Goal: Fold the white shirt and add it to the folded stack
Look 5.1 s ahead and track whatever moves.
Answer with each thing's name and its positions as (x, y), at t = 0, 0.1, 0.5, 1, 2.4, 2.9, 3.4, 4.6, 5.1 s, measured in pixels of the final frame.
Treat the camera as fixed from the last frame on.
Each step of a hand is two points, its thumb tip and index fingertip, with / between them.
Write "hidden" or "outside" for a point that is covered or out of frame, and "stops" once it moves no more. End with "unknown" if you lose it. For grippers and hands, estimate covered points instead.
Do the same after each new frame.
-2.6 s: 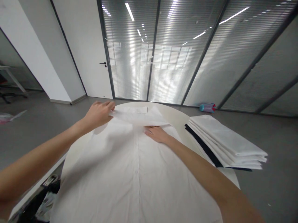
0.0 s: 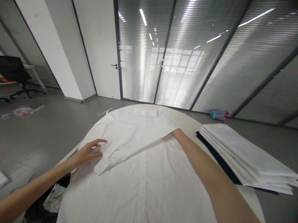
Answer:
left hand: (104, 152)/(106, 143) (104, 152)/(106, 143) (103, 154)/(107, 148) (103, 158)/(105, 153) (119, 145)/(123, 137) (92, 126)/(104, 133) (110, 102)/(110, 98) (120, 134)/(122, 131) unknown

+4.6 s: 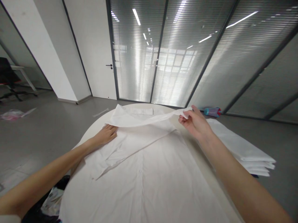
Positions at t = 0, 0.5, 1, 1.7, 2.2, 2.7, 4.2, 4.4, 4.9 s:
right hand: (182, 113)/(187, 108) (181, 167)/(177, 171) (183, 179)/(180, 183) (188, 178)/(184, 187) (188, 174)/(186, 170) (185, 177)/(183, 175) (186, 170)/(184, 170) (187, 169)/(185, 169) (191, 163)/(189, 164)

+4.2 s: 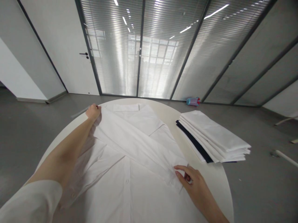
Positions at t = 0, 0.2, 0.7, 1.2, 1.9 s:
left hand: (99, 107)/(97, 108) (103, 108)/(102, 106) (131, 141)/(134, 130) (137, 147)/(141, 132) (183, 188)/(185, 186)
right hand: (175, 171)/(173, 169) (177, 170)/(174, 168) (181, 164)/(178, 162) (142, 158)/(143, 142) (187, 163)/(184, 164)

